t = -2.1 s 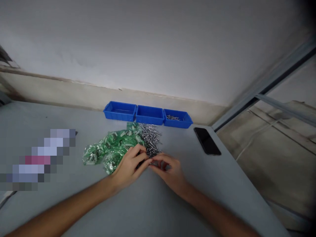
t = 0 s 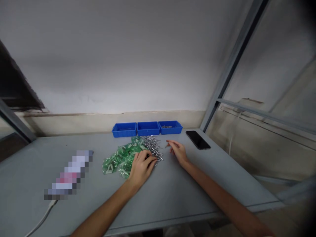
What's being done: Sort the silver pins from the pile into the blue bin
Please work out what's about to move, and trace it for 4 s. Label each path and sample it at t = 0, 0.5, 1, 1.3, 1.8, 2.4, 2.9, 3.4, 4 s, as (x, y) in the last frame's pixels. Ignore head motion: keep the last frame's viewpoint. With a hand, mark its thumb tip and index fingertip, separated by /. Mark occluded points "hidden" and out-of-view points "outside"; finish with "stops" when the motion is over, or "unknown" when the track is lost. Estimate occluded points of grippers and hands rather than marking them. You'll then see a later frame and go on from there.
silver pin: (166, 145) (166, 148) (171, 142) (168, 127) hidden hidden hidden hidden hidden
silver pin: hidden hidden hidden hidden hidden (159, 156) (158, 152) (153, 155) (153, 157)
left hand: (155, 160)/(157, 159) (156, 162)/(156, 165) (155, 161)/(157, 161) (155, 161)/(157, 160) (159, 165)/(157, 164) (158, 164)/(156, 167) (155, 160)/(153, 157) (153, 157)/(152, 157) (155, 160)/(154, 161)
right hand: (169, 142)/(166, 141) (168, 144)/(165, 143) (172, 138)/(170, 138) (170, 128)/(168, 124) (160, 162)/(158, 148) (161, 155)/(160, 155) (159, 153)/(157, 148) (154, 159)/(150, 152) (154, 156)/(153, 156)

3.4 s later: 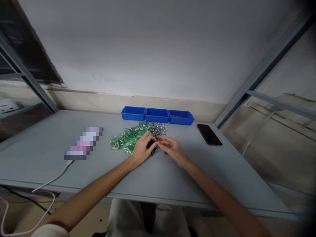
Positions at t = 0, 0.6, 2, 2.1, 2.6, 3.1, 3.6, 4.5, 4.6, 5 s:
silver pin: (158, 141) (158, 142) (172, 132) (177, 132) (180, 115) hidden hidden hidden hidden hidden
left hand: (158, 142)/(156, 142) (160, 146)/(158, 146) (163, 155)/(164, 154) (163, 155)/(165, 156) (164, 157)/(164, 156) (163, 154)/(164, 153) (160, 148)/(160, 148) (159, 145)/(158, 143) stops
right hand: (158, 144)/(156, 138) (159, 142)/(158, 141) (177, 129)/(175, 130) (180, 127)/(177, 128) (183, 113)/(182, 112) (167, 146)/(166, 137) (165, 144)/(165, 142) (165, 140)/(163, 138) (163, 141)/(161, 139) (162, 142)/(161, 140)

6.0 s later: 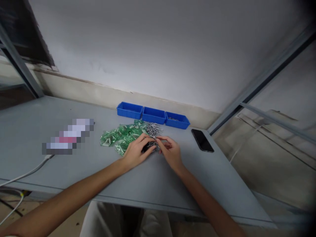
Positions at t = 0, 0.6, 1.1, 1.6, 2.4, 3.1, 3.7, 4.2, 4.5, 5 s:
silver pin: (155, 140) (154, 142) (158, 138) (165, 135) hidden hidden hidden hidden hidden hidden
silver pin: hidden hidden hidden hidden hidden (157, 140) (166, 136) (160, 139) (157, 140) (165, 138)
left hand: (154, 147)/(156, 142) (153, 143)/(154, 142) (159, 133)/(157, 136) (159, 145)/(157, 141) (159, 151)/(153, 150) (158, 155)/(156, 150) (159, 149)/(157, 145) (159, 144)/(159, 142) (155, 139)/(156, 137) (156, 140)/(156, 134)
right hand: (157, 140)/(156, 138) (155, 143)/(154, 142) (159, 139)/(158, 140) (169, 132)/(166, 131) (161, 146)/(160, 136) (159, 140)/(157, 139) (168, 131)/(167, 133) (161, 138)/(161, 139) (158, 141)/(158, 143) (165, 132)/(164, 135)

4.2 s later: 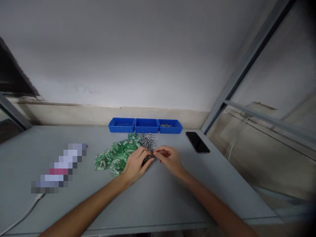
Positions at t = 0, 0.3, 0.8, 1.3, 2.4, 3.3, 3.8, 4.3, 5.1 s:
silver pin: (153, 153) (150, 154) (159, 150) (166, 127) hidden hidden hidden hidden hidden
silver pin: hidden hidden hidden hidden hidden (154, 148) (152, 155) (150, 150) (151, 153)
left hand: (153, 159)/(153, 157) (148, 155)/(149, 152) (149, 156)/(149, 149) (156, 173)/(159, 171) (160, 183)/(151, 180) (155, 163)/(154, 168) (154, 158)/(154, 164) (148, 151)/(148, 152) (148, 153)/(149, 154)
right hand: (154, 153)/(155, 153) (151, 155)/(152, 157) (158, 144)/(158, 147) (167, 128)/(167, 126) (153, 154)/(153, 155) (156, 149)/(152, 147) (153, 154)/(151, 154) (152, 152)/(149, 154) (153, 153)/(152, 154)

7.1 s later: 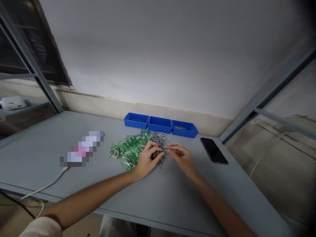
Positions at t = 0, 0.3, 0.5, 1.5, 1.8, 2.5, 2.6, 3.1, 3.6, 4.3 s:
silver pin: (165, 150) (164, 148) (164, 148) (173, 143) (180, 141) (185, 133) (184, 128) hidden hidden hidden
left hand: (163, 153)/(164, 152) (160, 149)/(161, 147) (161, 150)/(162, 148) (168, 162)/(166, 150) (169, 171)/(171, 169) (170, 177)/(167, 173) (170, 177)/(167, 174) (166, 171)/(168, 170) (167, 171)/(168, 170) (165, 158)/(163, 153)
right hand: (167, 150)/(166, 150) (167, 149)/(164, 149) (166, 149)/(165, 149) (177, 142)/(175, 142) (185, 138)/(183, 137) (187, 128)/(186, 129) (186, 125)/(186, 125) (169, 152)/(169, 147) (165, 150)/(165, 151) (172, 146)/(170, 144)

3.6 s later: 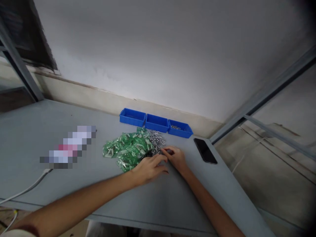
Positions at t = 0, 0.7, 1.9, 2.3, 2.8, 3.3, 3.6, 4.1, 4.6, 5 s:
silver pin: (161, 149) (168, 146) (160, 155) (165, 151) (178, 134) hidden hidden hidden hidden hidden
silver pin: hidden hidden hidden hidden hidden hidden hidden hidden (163, 161) (165, 153)
left hand: (166, 171)/(167, 170) (165, 158)/(162, 153) (161, 150)/(158, 152) (165, 161)/(163, 156) (160, 165)/(159, 166) (164, 192)/(155, 177) (165, 182)/(160, 174) (168, 176)/(164, 171) (169, 189)/(163, 186) (166, 174)/(159, 171)
right hand: (162, 150)/(162, 150) (171, 146)/(168, 144) (159, 156)/(158, 157) (168, 151)/(166, 151) (182, 131)/(180, 131) (165, 153)/(165, 152) (164, 161)/(165, 165) (166, 160)/(165, 146) (164, 163)/(162, 151) (166, 156)/(164, 149)

